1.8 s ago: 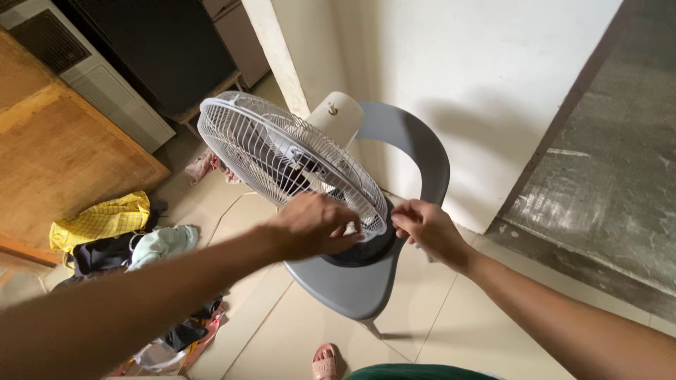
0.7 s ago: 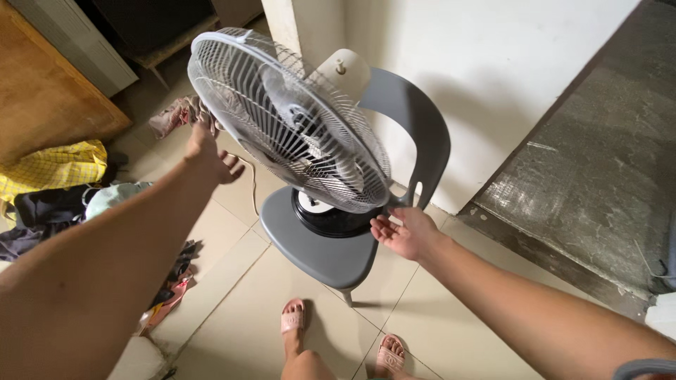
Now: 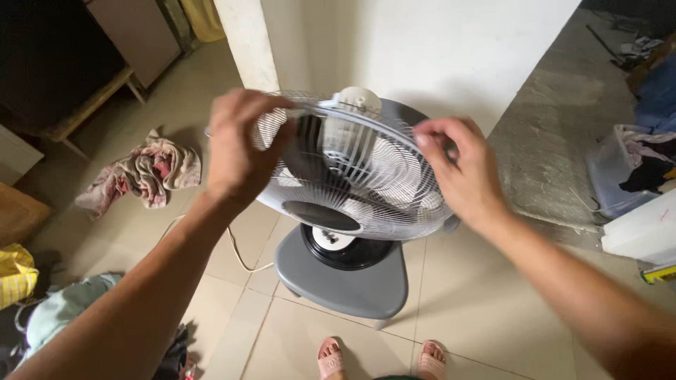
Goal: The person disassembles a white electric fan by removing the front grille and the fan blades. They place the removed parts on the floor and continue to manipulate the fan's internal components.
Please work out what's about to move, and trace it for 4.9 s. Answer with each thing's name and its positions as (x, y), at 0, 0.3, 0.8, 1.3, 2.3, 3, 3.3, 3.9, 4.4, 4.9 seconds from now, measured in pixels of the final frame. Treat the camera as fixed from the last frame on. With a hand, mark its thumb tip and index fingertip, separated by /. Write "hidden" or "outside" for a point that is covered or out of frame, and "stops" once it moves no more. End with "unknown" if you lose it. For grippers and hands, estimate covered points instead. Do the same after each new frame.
white wire front fan grille: (333, 185) (329, 184) (331, 185) (325, 182) (314, 261) (274, 326) (225, 328) (161, 301) (171, 264) (195, 262)
left hand: (279, 131)/(273, 113) (309, 120)/(304, 107) (323, 126)/(316, 122) (311, 102)/(309, 97) (292, 257)/(287, 248) outside outside (82, 374)/outside (109, 309)/(113, 308) (147, 292)/(148, 292)
right hand: (421, 141)/(421, 135) (380, 122)/(379, 114) (389, 127)/(386, 122) (398, 135)/(385, 129) (386, 274)/(369, 244) (339, 367)/(327, 364) (284, 370)/(272, 370) (189, 325)/(177, 319) (184, 278)/(172, 273) (204, 269)/(194, 265)

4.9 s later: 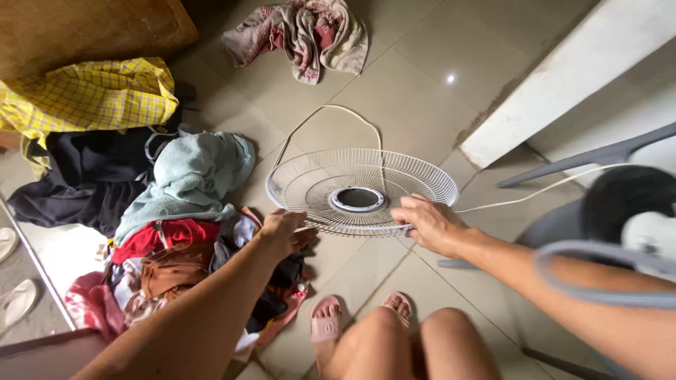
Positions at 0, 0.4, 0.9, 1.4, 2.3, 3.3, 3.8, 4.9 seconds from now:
white wire front fan grille: (359, 194) (351, 175) (357, 167) (675, 305) stops
left hand: (304, 214)/(301, 211) (315, 206)/(303, 197) (319, 203)/(316, 206) (336, 189)/(324, 186) outside outside outside outside
right hand: (413, 237)/(405, 227) (393, 217)/(384, 215) (381, 219)/(373, 216) (388, 207)/(381, 197) outside outside outside outside

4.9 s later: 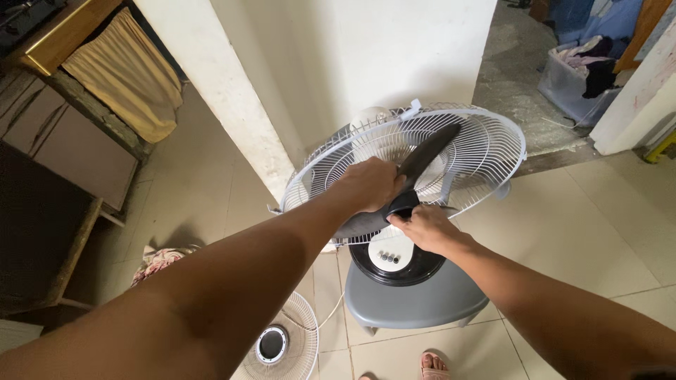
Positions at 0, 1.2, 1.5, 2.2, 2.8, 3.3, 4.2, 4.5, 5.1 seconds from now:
left hand: (405, 177)/(389, 183) (381, 185)/(365, 200) (383, 185)/(363, 201) (384, 182)/(367, 194) stops
right hand: (404, 226)/(389, 218) (414, 214)/(390, 229) (414, 211)/(394, 226) (417, 215)/(395, 231) (413, 211)/(389, 227) (409, 214)/(392, 226) (400, 212)/(397, 219) (403, 211)/(400, 217) (407, 208)/(401, 218)

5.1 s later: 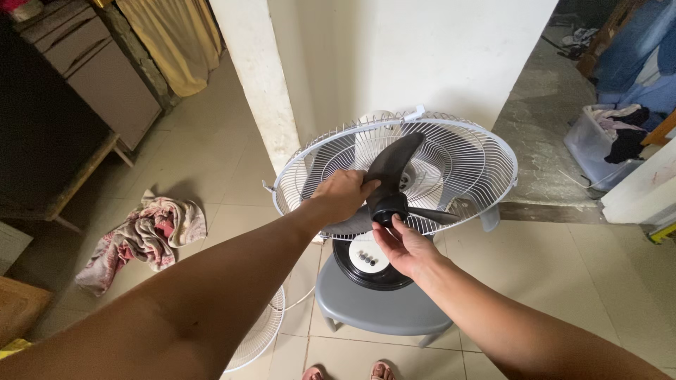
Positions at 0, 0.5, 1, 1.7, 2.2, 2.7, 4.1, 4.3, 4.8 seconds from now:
round black blade lock cap: (388, 217) (386, 216) (387, 216) (394, 222) (417, 247) (386, 258) (222, 362) (230, 358) (250, 335)
left hand: (378, 183)/(362, 192) (376, 185)/(363, 193) (369, 186)/(362, 194) (368, 184)/(363, 187) (372, 189)/(366, 184) (385, 279)/(372, 249) outside/(217, 371) (229, 377)/(227, 366) (245, 349)/(248, 342)
right hand: (394, 216)/(387, 224) (391, 218)/(389, 221) (394, 214)/(391, 216) (405, 222)/(399, 227) (431, 247)/(415, 247) (399, 258)/(384, 257) (234, 350)/(228, 364) (235, 343)/(232, 360) (259, 322)/(253, 335)

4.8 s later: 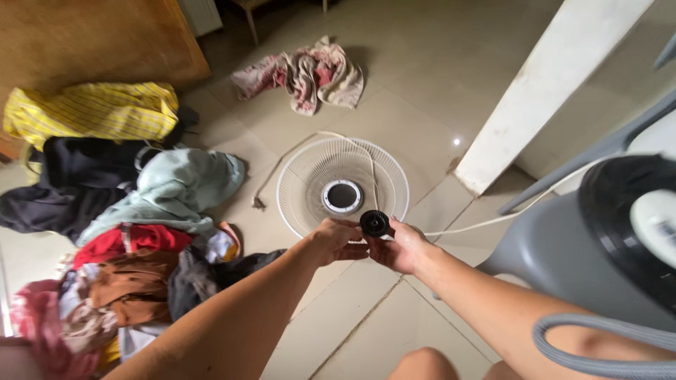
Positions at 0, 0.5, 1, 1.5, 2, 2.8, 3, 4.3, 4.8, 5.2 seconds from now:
round black blade lock cap: (374, 224) (355, 216) hidden hidden hidden hidden hidden hidden hidden hidden
left hand: (362, 233)/(366, 229) (349, 216)/(355, 220) (356, 207)/(360, 211) (430, 173)/(436, 172) outside outside outside outside outside outside
right hand: (392, 218)/(374, 227) (370, 210)/(361, 222) (364, 208)/(360, 213) (435, 165)/(427, 174) outside outside outside outside outside outside

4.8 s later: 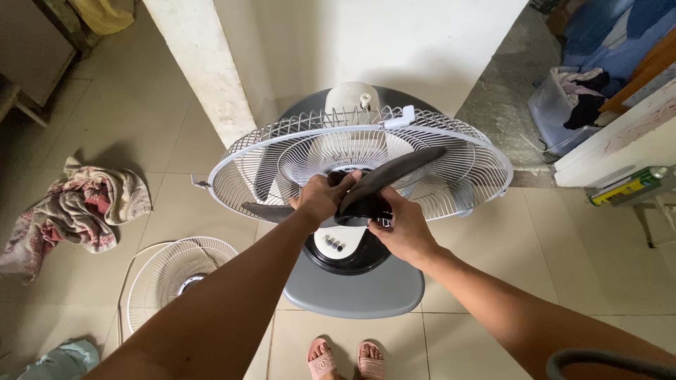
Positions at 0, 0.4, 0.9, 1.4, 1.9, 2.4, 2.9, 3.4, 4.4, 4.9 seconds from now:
left hand: (362, 174)/(348, 197) (359, 172)/(342, 202) (359, 171)/(340, 197) (313, 179)/(312, 179) (328, 214)/(334, 224) (329, 200)/(330, 218) (334, 190)/(340, 188) (355, 177)/(333, 176) (358, 168)/(362, 162) (276, 220)/(275, 198)
right hand: (369, 220)/(371, 199) (370, 219)/(370, 197) (366, 221)/(369, 193) (391, 188)/(380, 195) (371, 183)/(373, 188) (366, 189)/(364, 191) (391, 185)/(385, 188) (382, 196)/(335, 217) (368, 196)/(350, 205) (348, 208)/(361, 209)

